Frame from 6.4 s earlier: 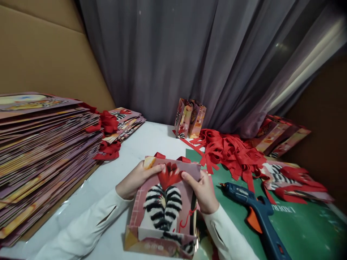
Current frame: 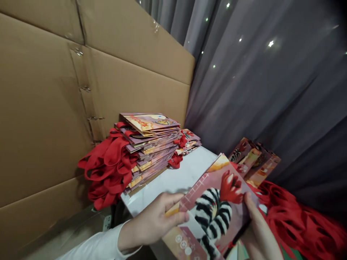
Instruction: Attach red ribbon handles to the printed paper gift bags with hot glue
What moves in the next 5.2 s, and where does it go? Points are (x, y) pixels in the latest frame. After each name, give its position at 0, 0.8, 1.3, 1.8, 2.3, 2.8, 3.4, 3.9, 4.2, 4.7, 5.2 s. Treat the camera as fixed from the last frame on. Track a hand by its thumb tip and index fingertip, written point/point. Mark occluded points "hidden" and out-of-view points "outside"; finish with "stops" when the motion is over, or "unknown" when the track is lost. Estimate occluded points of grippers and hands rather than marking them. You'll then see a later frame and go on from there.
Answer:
printed paper gift bag with red handles: (209, 213) (159, 128) (150, 126) (155, 124) (160, 122) stops
printed paper gift bag with butterfly: (242, 157) (242, 157) (242, 157) (242, 157) (242, 157) (246, 159) (212, 166) (208, 165) (210, 160) stops
red ribbon strip: hidden hidden hidden hidden hidden hidden hidden (259, 217) (244, 199) (220, 208) (219, 211)
left hand: (195, 217)/(200, 213) (175, 121)/(164, 122) (171, 127)/(168, 126) unknown
right hand: (245, 193)/(228, 182) (238, 187)/(226, 189) (236, 185)/(227, 190) (248, 188)/(235, 189) (250, 183)/(236, 189) (248, 210)/(241, 212) (268, 218)/(264, 212) (262, 195)/(257, 191) (246, 182)/(242, 182) (216, 190)/(216, 189) (216, 189)/(217, 191)

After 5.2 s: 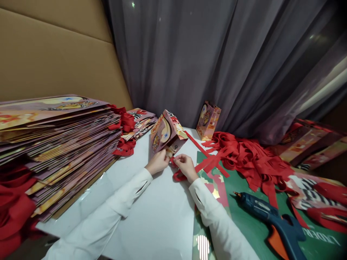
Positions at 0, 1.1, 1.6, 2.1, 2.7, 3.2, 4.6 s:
printed paper gift bag with butterfly: (168, 134) (169, 135) (169, 134) (165, 132) (151, 128) (155, 129) (162, 142)
red ribbon strip: (179, 176) (178, 176) (180, 175) (177, 171) (192, 163) (208, 153) (177, 183)
left hand: (167, 157)/(167, 156) (169, 157)/(169, 157) (171, 154)/(170, 156) (169, 149)/(167, 150) (158, 139)/(156, 139) (160, 140)/(159, 140) (171, 160)/(170, 159)
right hand: (173, 159)/(175, 160) (173, 159)/(175, 158) (172, 159)/(173, 162) (172, 164)/(174, 172) (211, 178)/(219, 184) (263, 157)/(263, 159) (175, 165)/(174, 168)

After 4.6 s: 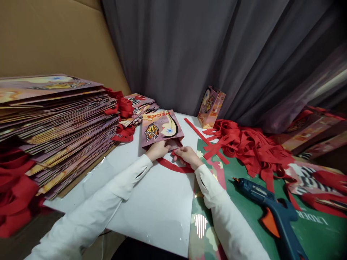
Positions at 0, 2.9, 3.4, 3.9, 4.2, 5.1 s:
printed paper gift bag with butterfly: (162, 129) (162, 129) (164, 128) (163, 128) (164, 128) (169, 130)
right hand: (174, 151)/(174, 155) (174, 145)/(178, 148) (173, 147)/(175, 148) (176, 148)/(178, 149) (173, 147)/(177, 148) (178, 146)/(182, 144)

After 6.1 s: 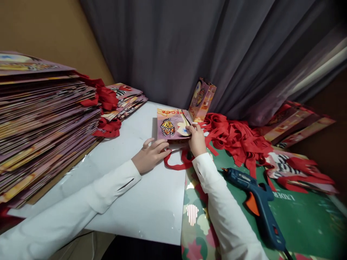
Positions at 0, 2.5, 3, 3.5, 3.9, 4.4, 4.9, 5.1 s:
red ribbon strip: (176, 167) (187, 184) (186, 185) (188, 188) (190, 164) (190, 164) (186, 189) (187, 190)
left hand: (164, 154)/(172, 152) (158, 160)/(173, 155) (157, 160)/(176, 153) (159, 161)/(175, 154) stops
right hand: (194, 137)/(185, 127) (171, 144)/(169, 141) (186, 166)/(184, 156) (188, 164)/(184, 155) (172, 175)/(168, 164) (169, 173)/(166, 162) (192, 161)/(185, 157) (180, 156)/(173, 149)

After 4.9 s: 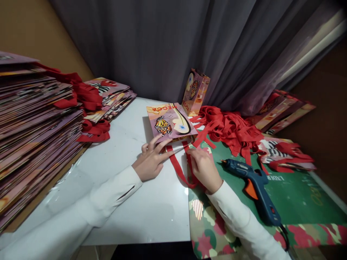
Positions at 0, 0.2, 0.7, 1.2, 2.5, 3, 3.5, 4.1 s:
blue hot glue gun: (254, 178) (254, 178) (254, 178) (254, 178) (195, 146) (189, 145) stops
right hand: (192, 157)/(185, 153) (180, 153)/(171, 147) (185, 152)/(183, 153) (251, 179)/(258, 175) (204, 162)/(198, 155) (197, 159)/(188, 149) stops

